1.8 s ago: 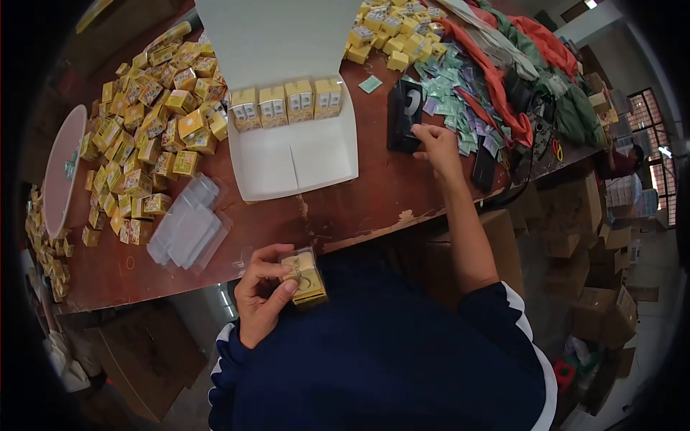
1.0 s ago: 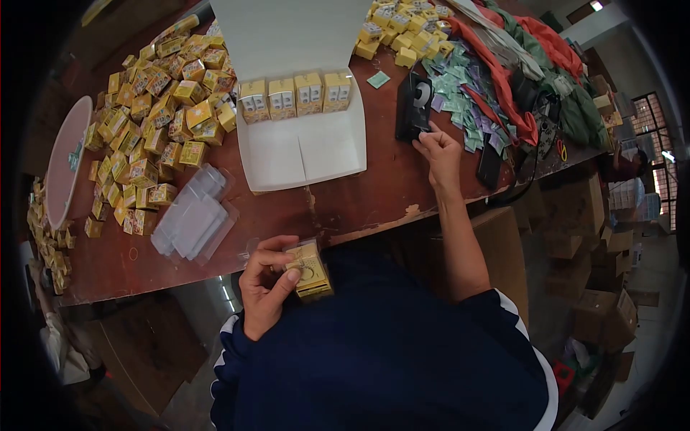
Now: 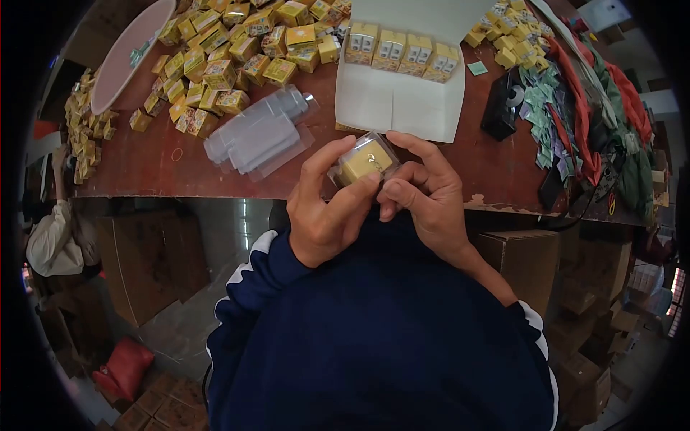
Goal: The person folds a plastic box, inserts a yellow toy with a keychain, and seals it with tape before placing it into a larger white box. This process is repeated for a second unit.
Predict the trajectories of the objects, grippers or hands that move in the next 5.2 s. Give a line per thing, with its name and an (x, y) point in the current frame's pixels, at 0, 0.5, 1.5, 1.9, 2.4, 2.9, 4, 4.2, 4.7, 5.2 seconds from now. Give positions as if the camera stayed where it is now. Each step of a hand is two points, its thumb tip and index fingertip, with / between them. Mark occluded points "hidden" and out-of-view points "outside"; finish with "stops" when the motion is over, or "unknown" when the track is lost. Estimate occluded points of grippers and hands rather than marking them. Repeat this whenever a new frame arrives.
clear plastic box packed with yellow toy and carton: (367, 164) (373, 162) (382, 150) (426, 82) (360, 59) stops
clear folding plastic box: hidden hidden hidden hidden hidden (265, 138) (308, 189) (319, 184) (330, 172) (337, 168)
left hand: (367, 187)/(375, 172) (372, 187)/(374, 172) (395, 194)/(411, 189) (378, 150)/(388, 119) (358, 140)/(354, 107) (282, 136)/(257, 100) (302, 182)/(288, 138) (325, 201)/(306, 149) (304, 165)/(304, 144) (305, 150)/(322, 165)
right hand: (392, 182)/(389, 140) (383, 173)/(399, 136) (436, 158)/(414, 166) (441, 104)/(458, 72) (363, 74)/(360, 46) (374, 70)/(373, 40) (343, 189)/(318, 149) (344, 185)/(319, 153) (379, 135)/(377, 104) (365, 121)/(359, 150)

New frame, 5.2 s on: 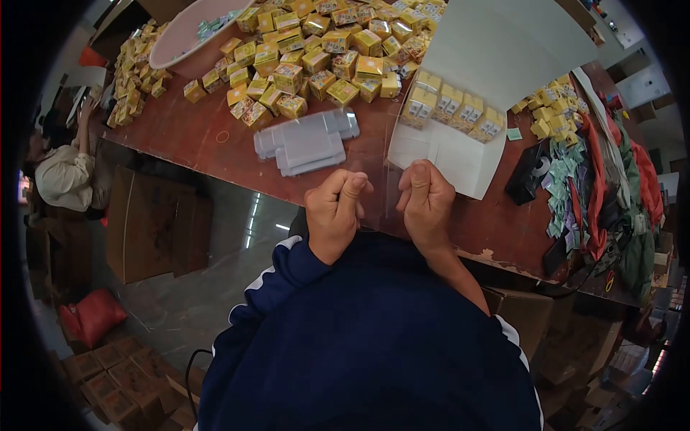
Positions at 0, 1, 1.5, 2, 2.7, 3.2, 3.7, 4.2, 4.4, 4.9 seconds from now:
clear folding plastic box: (382, 196) (359, 180) (356, 174) (355, 182) (362, 179) (368, 186) (362, 183) (376, 187) stops
left hand: (359, 173)/(367, 189) (315, 162)/(338, 174) (312, 166)/(337, 177) (319, 173)/(343, 174) (326, 181)/(347, 178) (323, 171)/(343, 176) (327, 166)/(342, 167) (369, 184)/(368, 182) (370, 183)/(369, 183) (365, 186)/(364, 187)
right hand: (417, 163)/(402, 186) (417, 157)/(387, 167) (376, 181)/(378, 173) (374, 185)/(377, 174) (382, 172)/(389, 175) (392, 159)/(399, 169) (395, 152)/(390, 169) (393, 158)/(392, 169) (395, 159)/(393, 168) (392, 161)/(381, 171)

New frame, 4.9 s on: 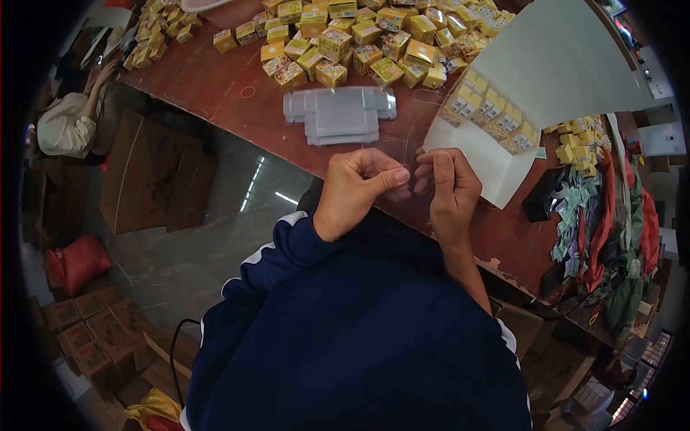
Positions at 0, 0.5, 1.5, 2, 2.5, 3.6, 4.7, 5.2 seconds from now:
clear folding plastic box: (415, 178) (426, 182) (433, 179) (439, 184) (436, 184) (419, 183) (409, 190) (398, 182)
left hand: (406, 172)/(402, 172) (416, 207)/(402, 203) (419, 205)/(394, 206) (418, 216)/(391, 218) (415, 214)/(396, 221) (404, 191)/(377, 206) (382, 176)/(390, 171) (360, 234)/(415, 168)
right hand: (440, 153)/(424, 160) (471, 152)/(451, 176) (467, 154)/(446, 178) (478, 152)/(458, 174) (480, 153)/(457, 176) (465, 156)/(447, 184) (461, 160)/(436, 168) (435, 157)/(399, 154)

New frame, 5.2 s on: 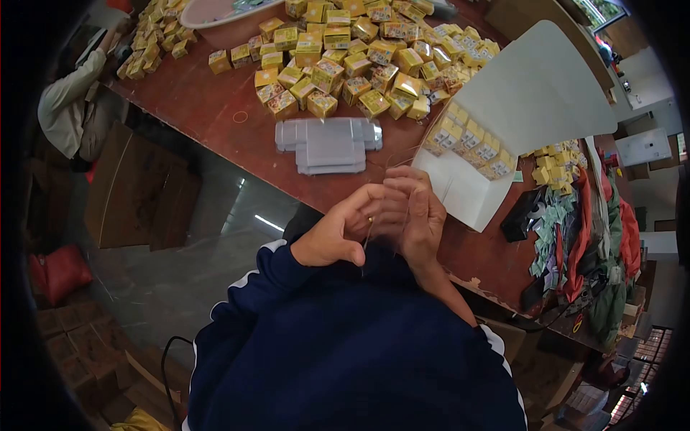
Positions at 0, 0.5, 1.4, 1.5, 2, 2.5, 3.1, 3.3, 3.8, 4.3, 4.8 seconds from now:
clear folding plastic box: (388, 213) (334, 197) (374, 220) (377, 228) (370, 232) (372, 231) (375, 240) (376, 241) (380, 240) (384, 244) (387, 230)
small yellow printed carton: (406, 86) (407, 84) (436, 171) (434, 164) (399, 196) (390, 206) (378, 221) (380, 222) (383, 223) (385, 227) (390, 210)
left hand: (358, 261)/(403, 199) (315, 187)/(331, 158) (371, 233)/(374, 179) (380, 241)/(384, 183) (376, 232)/(383, 183) (375, 236)/(374, 182) (376, 236)/(372, 185) (379, 234)/(373, 183) (381, 230)/(377, 183) (382, 228)/(374, 180) (372, 217)/(373, 188)
right hand: (421, 190)/(388, 186) (420, 89)/(421, 73) (459, 197)/(458, 155) (453, 200)/(464, 171) (424, 215)/(421, 182) (415, 219)/(404, 191) (403, 229)/(394, 211) (406, 225)/(395, 212) (408, 226)/(400, 215) (406, 231)/(399, 221) (397, 231)/(407, 188)

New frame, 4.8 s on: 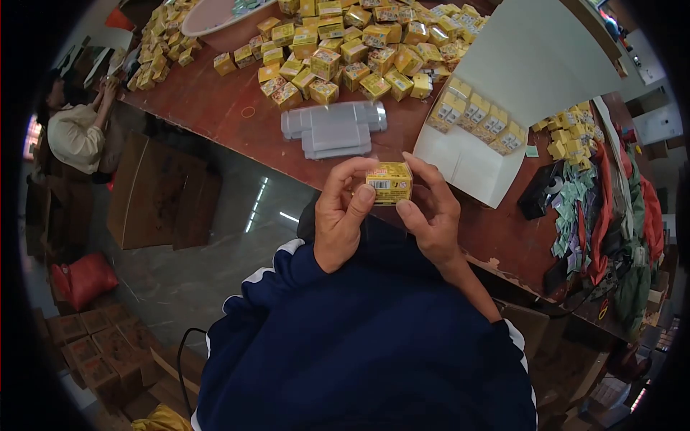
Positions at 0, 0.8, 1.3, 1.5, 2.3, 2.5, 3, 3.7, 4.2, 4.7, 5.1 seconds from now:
clear folding plastic box: (386, 203) (379, 239) (376, 242) (375, 241) (382, 241) (402, 217) (420, 192) (424, 195) (426, 197) (428, 195) (438, 186)
small yellow printed carton: (388, 183) (381, 226) (376, 232) (376, 230) (383, 232) (402, 207) (417, 182) (422, 186) (426, 189) (427, 188) (439, 179)
black tape dispenser: (539, 192) (539, 192) (539, 192) (539, 192) (539, 192) (539, 192) (547, 187) (532, 211) stops
left hand: (368, 189)/(369, 161) (372, 220)/(373, 214) (372, 219)/(373, 212) (370, 214)/(371, 209) (375, 246)/(383, 221) (386, 228)/(395, 207) (406, 200)/(409, 181) unknown
right hand: (397, 204)/(404, 160) (393, 221)/(397, 215) (385, 220)/(386, 213) (385, 216)/(386, 211) (396, 234)/(400, 229) (426, 224)/(433, 215) (529, 197)/(547, 210) (528, 236)/(523, 237) (531, 241)/(527, 247) (516, 247)/(511, 251) (482, 215)/(487, 201)

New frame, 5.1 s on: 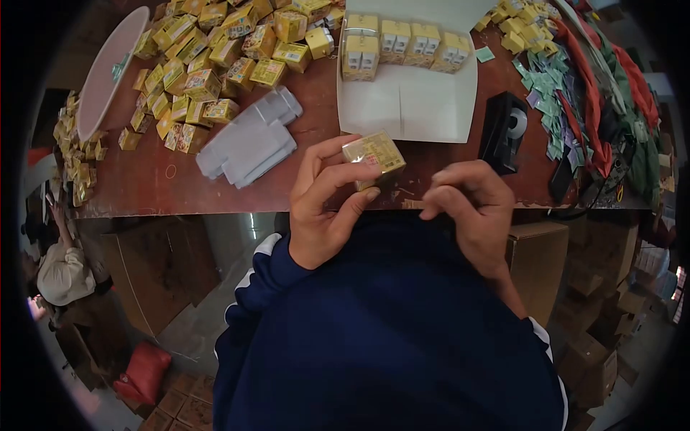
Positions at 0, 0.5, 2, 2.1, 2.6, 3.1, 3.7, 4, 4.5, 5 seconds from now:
clear folding plastic box: (375, 167) (371, 171) (371, 146) (369, 148) (363, 157) (411, 221) (377, 225) (377, 221) (389, 228) (365, 203)
small yellow printed carton: (373, 158) (376, 169) (377, 158) (376, 158) (367, 168) (410, 238) (380, 242) (381, 240) (383, 247) (360, 215)
yellow toy with keychain: hidden hidden (533, 39) (533, 39) (517, 34) (519, 167) (409, 192) (402, 191) (397, 161) (379, 175)
left hand: (372, 190)/(376, 169) (361, 194)/(382, 185) (370, 176)/(339, 110) (375, 178)/(352, 117) (366, 181)/(348, 128) (386, 237)/(417, 174) (342, 243)/(382, 180) (360, 245)/(383, 185) (380, 277)/(377, 218) (365, 230)/(341, 170)
right hand: (443, 184)/(445, 161) (397, 183)/(393, 135) (494, 89)/(492, 73) (532, 53)/(532, 51) (510, 39)/(521, 29) (502, 137)/(495, 122) (414, 181)/(402, 143) (414, 201)/(402, 157) (408, 170)/(401, 123) (403, 174)/(409, 116)

